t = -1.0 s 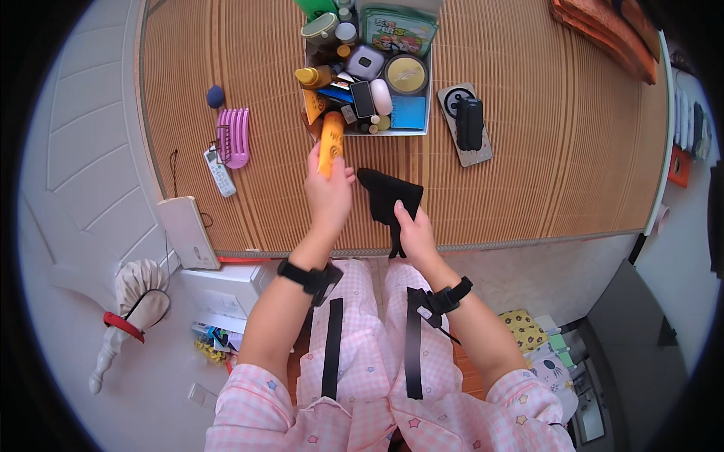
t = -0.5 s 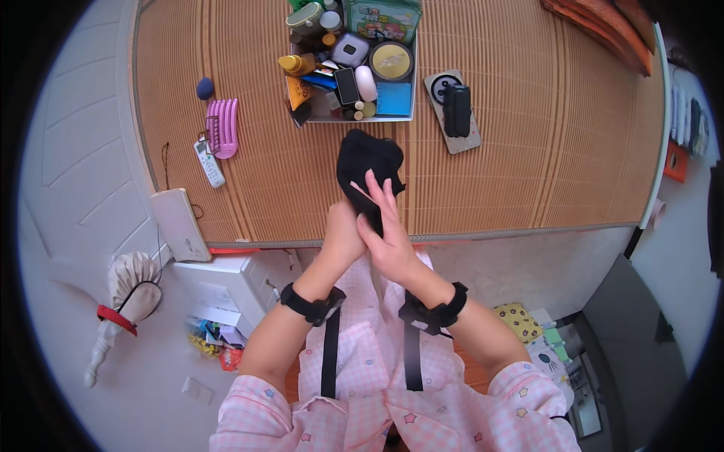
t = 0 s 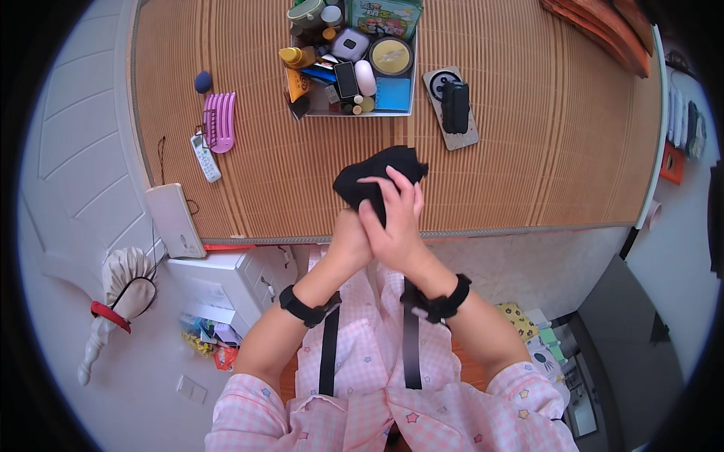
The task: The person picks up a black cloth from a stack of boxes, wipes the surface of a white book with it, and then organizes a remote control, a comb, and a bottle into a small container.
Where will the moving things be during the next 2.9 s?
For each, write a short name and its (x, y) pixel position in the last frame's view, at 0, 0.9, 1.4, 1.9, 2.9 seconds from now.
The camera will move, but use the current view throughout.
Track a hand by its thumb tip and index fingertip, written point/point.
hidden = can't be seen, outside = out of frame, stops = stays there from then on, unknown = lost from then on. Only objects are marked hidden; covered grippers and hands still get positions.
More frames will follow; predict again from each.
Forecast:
black cloth: (376, 177) (386, 166) (376, 174) (379, 144) (385, 183)
orange tube with black cap: hidden (390, 210) (389, 186) (382, 176) (360, 148)
left hand: (388, 216)/(386, 205) (395, 229)/(388, 196) (395, 212)/(386, 180) (386, 198)/(376, 171) (361, 154)/(344, 139)
right hand: (357, 211)/(366, 190) (398, 161)/(396, 163) (410, 159)/(390, 166) (390, 152)/(386, 139) (378, 182)/(374, 160)

